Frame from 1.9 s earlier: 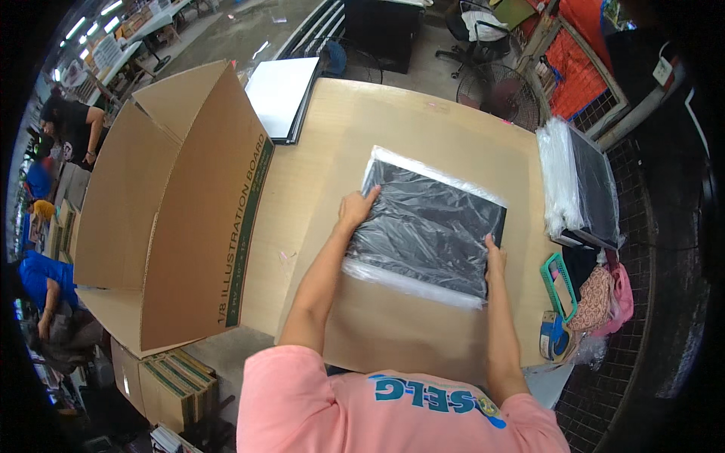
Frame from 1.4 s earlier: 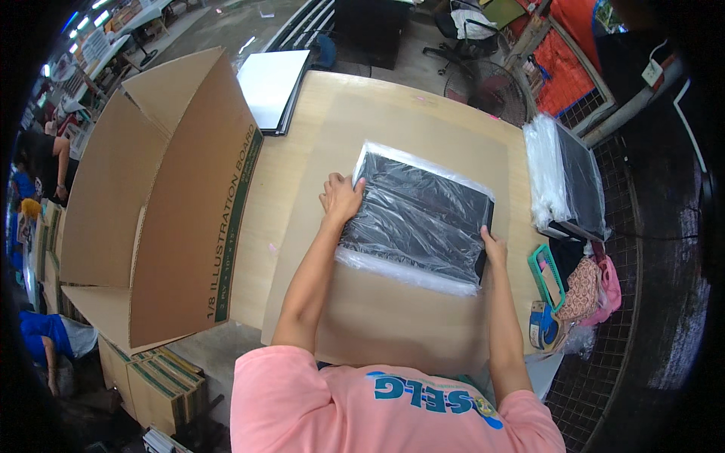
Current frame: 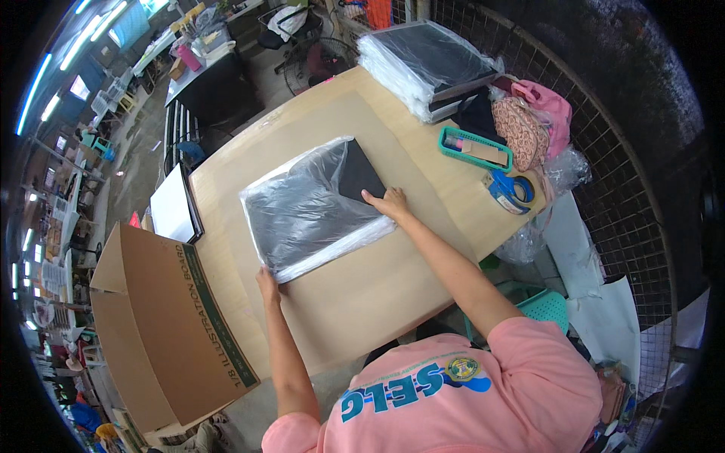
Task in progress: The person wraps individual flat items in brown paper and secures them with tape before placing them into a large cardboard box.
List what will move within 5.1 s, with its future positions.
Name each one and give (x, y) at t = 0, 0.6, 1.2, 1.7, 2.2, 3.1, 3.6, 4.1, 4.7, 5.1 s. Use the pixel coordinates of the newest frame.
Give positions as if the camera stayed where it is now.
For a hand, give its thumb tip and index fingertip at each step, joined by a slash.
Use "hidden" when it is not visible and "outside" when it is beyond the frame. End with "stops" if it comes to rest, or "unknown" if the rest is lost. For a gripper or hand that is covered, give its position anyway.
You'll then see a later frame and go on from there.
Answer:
stack of black boards in plastic sleeves: (315, 208) (309, 223) (303, 234) (303, 234) (282, 176) (293, 170) (292, 180) stops
brown wrapping paper sheet: (351, 272) (351, 272) (342, 289) (315, 253) (308, 207) (321, 201) (313, 208) (321, 212) (310, 208) (304, 203)
brown wrapping paper sheet: hidden hidden hidden (366, 294) (366, 294) (366, 294) (366, 294) (366, 294) (361, 289) (344, 276)
left hand: (262, 264)/(269, 264) (251, 278)/(245, 282) (351, 341)/(349, 337) (275, 258)/(267, 251) (330, 223)/(321, 205) (331, 229)/(321, 209) (336, 230)/(324, 210) unknown
right hand: (360, 195)/(387, 194) (364, 198)/(389, 188) (418, 325)/(403, 298) (354, 211)/(351, 209) (327, 167)/(325, 159) (396, 147)/(404, 137) (293, 171)/(310, 168) (294, 156)/(301, 153) (291, 123)/(284, 120) (285, 120)/(278, 121)

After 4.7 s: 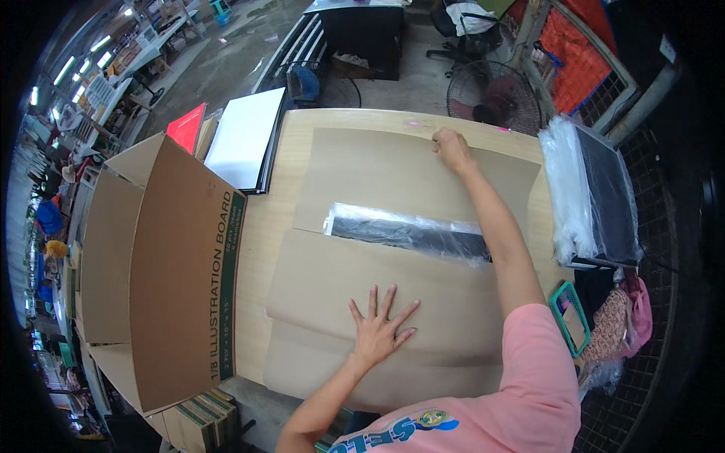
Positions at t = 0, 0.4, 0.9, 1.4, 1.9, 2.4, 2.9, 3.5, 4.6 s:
brown wrapping paper sheet: (399, 260) (402, 264) (403, 277) (411, 268) (403, 279) (404, 279) (413, 272) (404, 277) (399, 290)
brown wrapping paper sheet: (397, 383) (399, 383) (396, 365) (394, 371) stops
left hand: (415, 332)/(417, 304) (414, 330)/(417, 302) (414, 313)/(394, 290) (398, 269)/(384, 279) (400, 288)/(386, 282) (407, 311)/(395, 298) (412, 303)/(390, 284) (415, 298)/(407, 275) (411, 316)/(401, 294)
right hand: (436, 146)/(431, 135) (446, 155)/(437, 148) (428, 298)/(422, 290) (417, 300)/(417, 280) (484, 176)/(482, 153) (432, 304)/(423, 282) (414, 303)/(416, 297) (414, 312)/(412, 301) (415, 315)/(415, 305)

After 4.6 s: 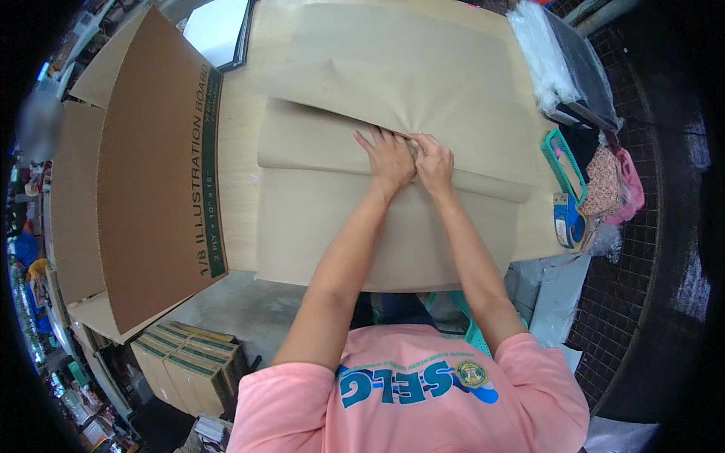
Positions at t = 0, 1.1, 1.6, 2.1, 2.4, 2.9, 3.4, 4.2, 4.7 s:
brown wrapping paper sheet: (394, 122) (417, 137) (409, 134) (400, 112) (376, 111) (404, 127) (396, 126) (396, 127) (401, 137)
blue tape dispenser: (569, 221) (569, 221) (567, 219) (367, 139) (366, 154) (526, 188) (497, 152) (527, 175) (552, 223)
left hand: (410, 151)/(395, 132) (346, 172)/(341, 143) (342, 174)/(337, 148) (356, 176)/(306, 126) (354, 176)/(304, 126) (353, 142)/(310, 121) (334, 140)/(316, 123) (304, 132)/(277, 108) (358, 83)/(342, 78)
right hand: (416, 143)/(414, 133) (487, 198)/(511, 169) (567, 234)/(580, 212) (385, 156)/(363, 125) (376, 164)/(351, 142) (523, 198)/(512, 178) (506, 171)/(501, 135) (518, 202)/(535, 175) (457, 177)/(453, 178)

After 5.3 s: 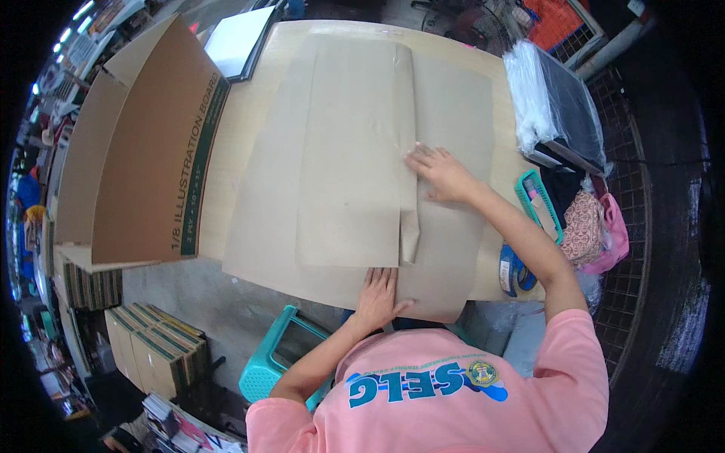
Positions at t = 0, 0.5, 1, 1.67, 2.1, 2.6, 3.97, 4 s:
brown wrapping paper sheet: (359, 153) (361, 155) (364, 152) (360, 148) (351, 153) (357, 150) (359, 134) (359, 134)
left hand: (411, 299)/(396, 271) (399, 257)/(397, 256) (406, 244)/(387, 243) (361, 277)/(355, 254) (287, 224)/(330, 202) (310, 214)/(338, 192) (342, 216)/(350, 171) (332, 214)/(344, 173)
right hand: (428, 193)/(408, 152) (419, 220)/(383, 173) (423, 217)/(382, 176) (398, 216)/(387, 178) (305, 266)/(328, 238) (415, 244)/(426, 215) (355, 218)/(357, 164) (355, 219)/(355, 165)

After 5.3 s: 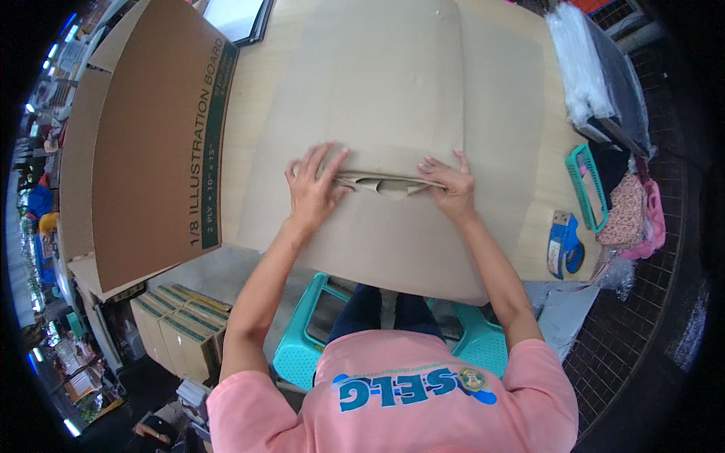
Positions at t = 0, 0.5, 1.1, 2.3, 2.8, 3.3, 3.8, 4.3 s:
brown wrapping paper sheet: (397, 108) (399, 142) (403, 156) (394, 158) (413, 168) (378, 136) (396, 159) (395, 144)
blue tape dispenser: (565, 245) (565, 245) (565, 245) (428, 226) (325, 193) (370, 198) (472, 240) (539, 197)
left hand: (342, 179)/(345, 159) (359, 212)/(337, 202) (345, 204)/(320, 193) (344, 202)/(305, 203) (343, 201)/(304, 209) (344, 202)/(322, 182) (365, 173)/(325, 156) (465, 226)/(460, 186)
right hand: (421, 184)/(419, 178) (407, 232)/(424, 209) (528, 247)/(561, 227) (432, 235)/(412, 199) (333, 195)/(320, 159) (364, 203)/(352, 176) (463, 249)/(453, 222) (533, 241)/(536, 194)

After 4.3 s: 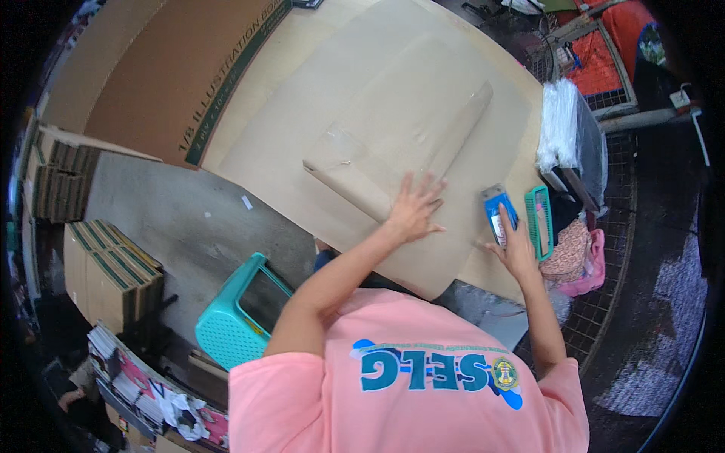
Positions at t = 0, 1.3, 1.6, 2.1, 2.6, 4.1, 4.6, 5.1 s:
brown wrapping paper sheet: (399, 134) (413, 143) (405, 151) (402, 148) (400, 138) (411, 134) (405, 124) (407, 125)
blue tape dispenser: (501, 217) (508, 262) stops
left hand: (434, 221)/(440, 186) (411, 155)/(401, 123) (410, 287)/(408, 250) (404, 221)/(396, 198) (321, 175)/(361, 137) (406, 157)/(412, 117) (377, 190)/(394, 143) (347, 175)/(367, 131)
right hand: (489, 251)/(500, 212) (452, 145)/(467, 126) (458, 205)/(441, 156) (435, 212)/(426, 163) (401, 205)/(440, 185) (410, 165)/(419, 131) (415, 204)/(421, 160) (384, 194)/(393, 142)

